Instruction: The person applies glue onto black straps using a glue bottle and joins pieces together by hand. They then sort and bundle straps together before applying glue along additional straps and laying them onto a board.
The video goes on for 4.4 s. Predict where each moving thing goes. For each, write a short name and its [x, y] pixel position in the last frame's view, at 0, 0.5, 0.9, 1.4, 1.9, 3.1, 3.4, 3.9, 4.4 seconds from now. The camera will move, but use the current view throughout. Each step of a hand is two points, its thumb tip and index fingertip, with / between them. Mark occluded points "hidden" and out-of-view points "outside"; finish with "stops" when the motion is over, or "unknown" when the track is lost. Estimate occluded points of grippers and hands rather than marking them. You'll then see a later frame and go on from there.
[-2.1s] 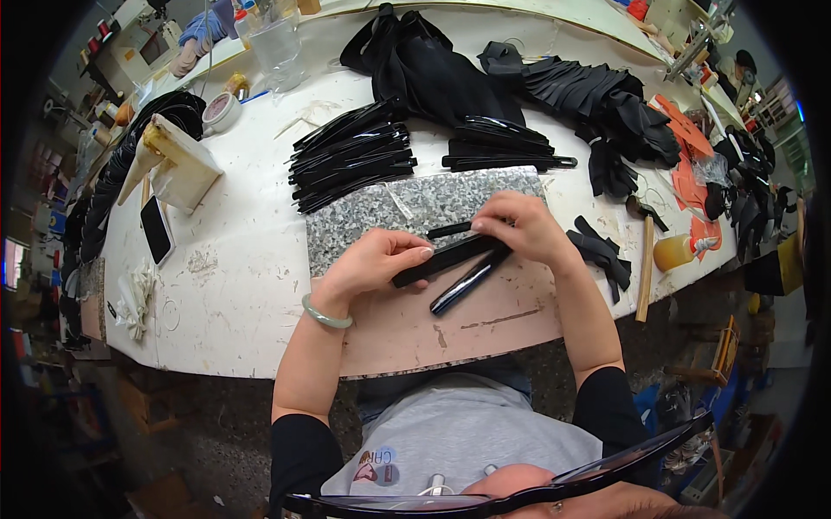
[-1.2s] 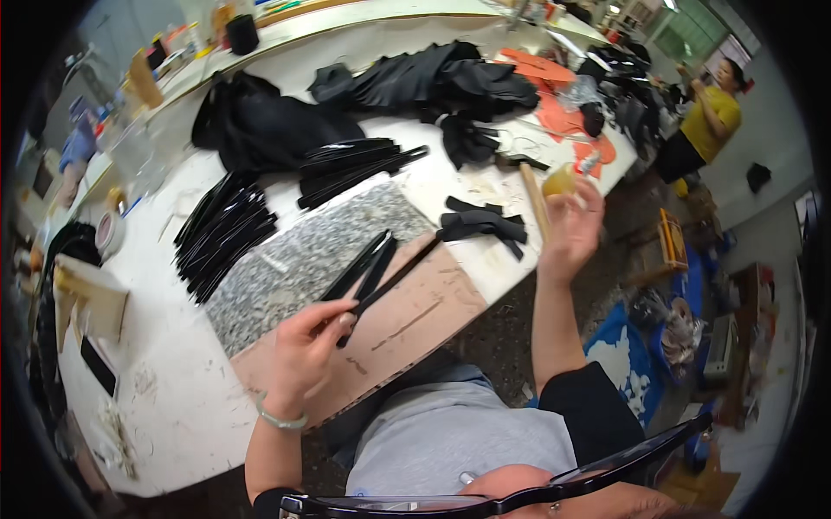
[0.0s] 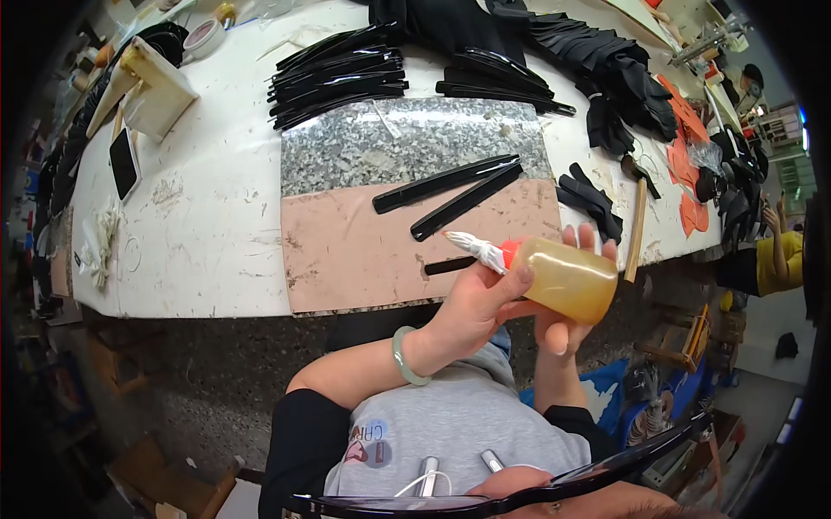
glue bottle with red cap: [558, 278] [549, 296] [534, 299] [529, 301] [533, 300] [561, 298] [574, 298] [601, 298] [628, 304]
narrow black strip: [462, 263] [462, 263] [484, 255] [486, 256] stops
left hand: [525, 267]/[538, 248] [405, 262]/[407, 252] [414, 263]/[414, 256] [419, 265]/[416, 260] stops
right hand: [561, 349]/[612, 246] [552, 335]/[595, 262] [528, 338]/[578, 269] [520, 338]/[575, 273] [521, 337]/[579, 277] [552, 328]/[602, 280] [565, 324]/[614, 282] [595, 316]/[638, 287] [623, 325]/[656, 293]

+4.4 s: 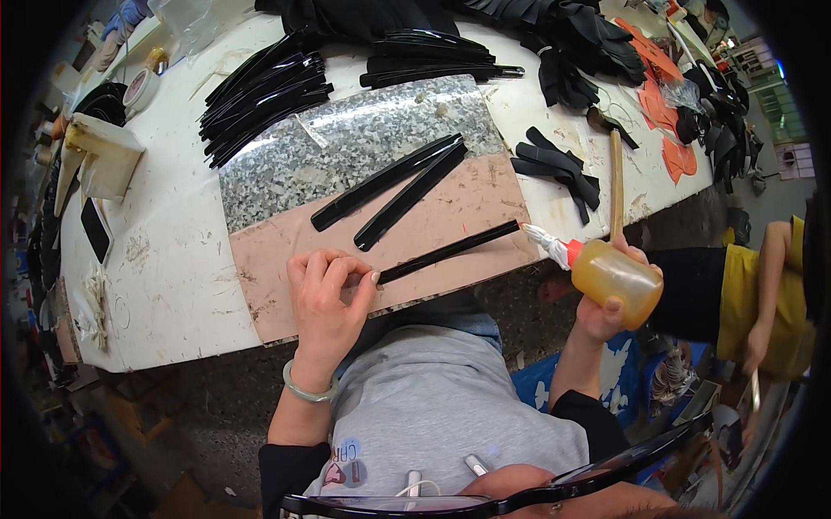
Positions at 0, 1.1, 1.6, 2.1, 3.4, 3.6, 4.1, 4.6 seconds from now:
glue bottle with red cap: [612, 279] [559, 284] [586, 266] [617, 241] [646, 163] [653, 168] stops
glossy black strap: [410, 196] [410, 196] [410, 196] [410, 196] [396, 192] [393, 197] hidden hidden
left hand: [368, 277]/[362, 273] [368, 277]/[363, 273] [365, 279]/[360, 274] [363, 277]/[358, 275] [364, 230]/[354, 216] [355, 228]/[349, 208] [517, 160]/[525, 141] [534, 163]/[541, 145]
right hand: [608, 304]/[645, 259] [549, 319]/[606, 259] [583, 288]/[625, 245] [650, 249]/[632, 227] [636, 180]/[650, 179] [614, 197]/[620, 188] [538, 163]/[543, 160] [544, 162]/[550, 156]

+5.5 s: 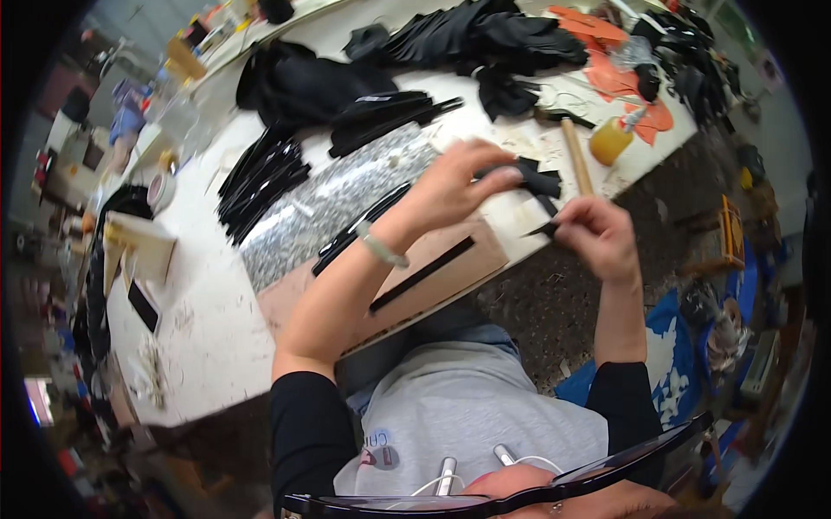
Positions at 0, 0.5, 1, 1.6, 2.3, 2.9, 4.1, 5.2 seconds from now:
narrow black strip: [422, 274] [409, 286] [440, 276] [394, 289] [394, 289] hidden hidden hidden
black strap with matte back: [548, 228] [373, 402] [406, 237] [379, 280] [377, 290] [372, 292] [402, 261] [389, 283]
left hand: [509, 183]/[514, 161] [369, 418]/[388, 402] [381, 259]/[383, 241] [336, 318]/[331, 306] [338, 315]/[333, 305] [349, 309]/[341, 302] [422, 297]/[406, 260] [354, 302]/[360, 283]
right hand: [558, 232]/[559, 221] [425, 321]/[412, 280] [439, 316]/[423, 297] [395, 286]/[391, 271] [374, 292]/[389, 285] [373, 290]/[388, 285] [433, 235]/[441, 233] [423, 249]/[409, 242]

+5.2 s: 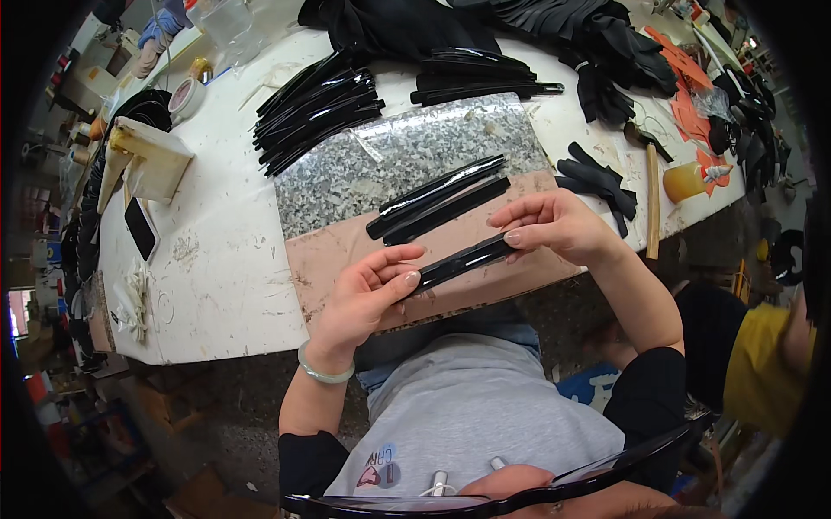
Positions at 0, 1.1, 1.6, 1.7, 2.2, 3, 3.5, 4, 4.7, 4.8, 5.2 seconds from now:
glossy black strap: [435, 193] [416, 203] [408, 200] [417, 198] [411, 200] [438, 185] [410, 228] [416, 227] hidden hidden hidden
glossy black strap: [447, 211] [429, 224] [418, 219] [424, 217] [396, 217] hidden hidden hidden hidden hidden hidden
black strap with matte back: [460, 262] [435, 250] [435, 250] [435, 250] [435, 250] [445, 238] hidden hidden hidden hidden hidden
left hand: [416, 276]/[422, 254] [400, 259]/[387, 228] [394, 242]/[379, 219] [400, 236]/[385, 213] [384, 231]/[371, 209] [394, 252]/[388, 228] [380, 223]/[384, 206] [395, 245]/[393, 226] [366, 212]/[380, 183] [379, 191]/[411, 178] [387, 156]/[409, 138]
right hand: [513, 237]/[493, 223] [447, 195]/[440, 177] [441, 209]/[429, 189] [449, 206]/[439, 187] [453, 218]/[436, 193] [478, 201]/[462, 173] [452, 241]/[438, 217] [441, 235]/[430, 208] [385, 243]/[375, 214] [387, 240]/[374, 208] [506, 97]/[494, 49]

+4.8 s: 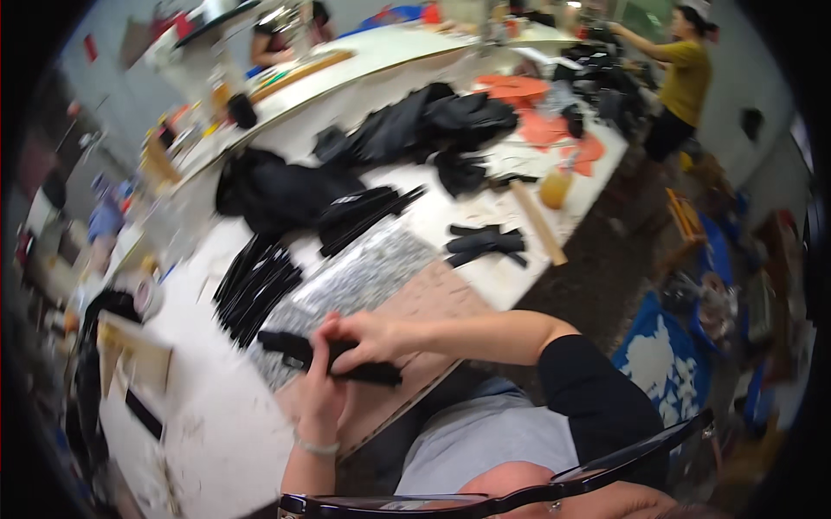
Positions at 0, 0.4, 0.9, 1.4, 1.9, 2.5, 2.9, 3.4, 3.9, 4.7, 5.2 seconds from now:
bundle of glossy black straps: [358, 218] [346, 224] [352, 224] [354, 223] [344, 203] [318, 321] [316, 331] [288, 328] [328, 328] [314, 333] [318, 337]
black thread snips: [412, 197] hidden hidden hidden [408, 192] [404, 344] [397, 350] [410, 212] stops
left hand: [315, 339]/[334, 321] [311, 313]/[320, 293] [334, 321]/[342, 303] [334, 317]/[344, 301] [333, 313]/[341, 298] [310, 309]/[313, 302] [283, 310]/[292, 306] [289, 318]/[277, 301] [369, 345]/[323, 303] [354, 335]/[312, 305] [313, 318]/[312, 306]
right hand: [336, 370]/[318, 352] [379, 222]/[354, 189] [396, 219]/[366, 193] [397, 218]/[361, 196] [388, 203]/[369, 191] [365, 345]/[346, 330] [377, 356]/[342, 328] [404, 207]/[398, 176] [358, 380]/[316, 320] [349, 382]/[316, 316] [342, 336]/[335, 318]

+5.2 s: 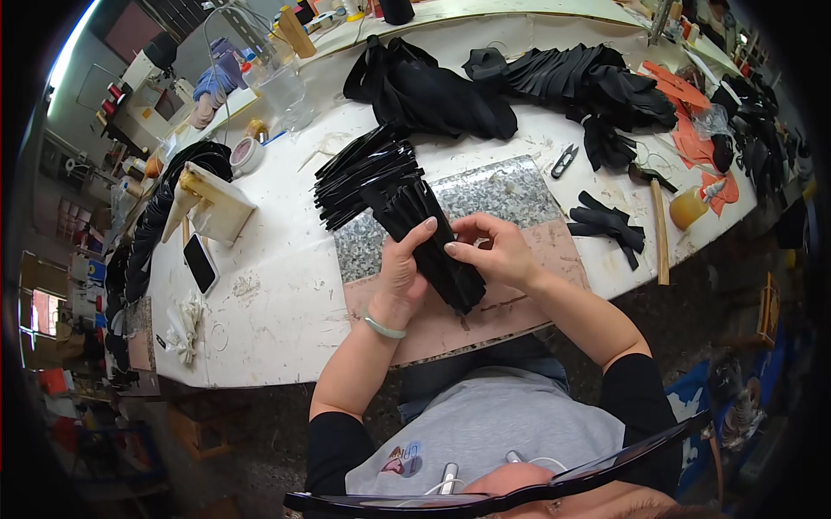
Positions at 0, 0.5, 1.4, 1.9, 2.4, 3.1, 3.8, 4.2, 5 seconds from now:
bundle of glossy black straps: [426, 244] [434, 250] [435, 250] [439, 245] [443, 250] [395, 313] [420, 373] [478, 275] [464, 273]
left hand: [431, 223]/[433, 211] [432, 230]/[439, 214] [445, 232]/[438, 219] [456, 242]/[448, 221] [471, 267]/[461, 230] [413, 370]/[360, 318] [420, 402]/[420, 400] [410, 364]/[405, 355] [390, 361]/[384, 359]
right hand: [451, 252]/[451, 232] [465, 232]/[459, 217] [471, 226]/[470, 211] [458, 254]/[453, 220] [457, 285]/[449, 234] [400, 360]/[383, 313] [459, 390]/[422, 359] [482, 308]/[466, 262] [486, 319]/[447, 301]

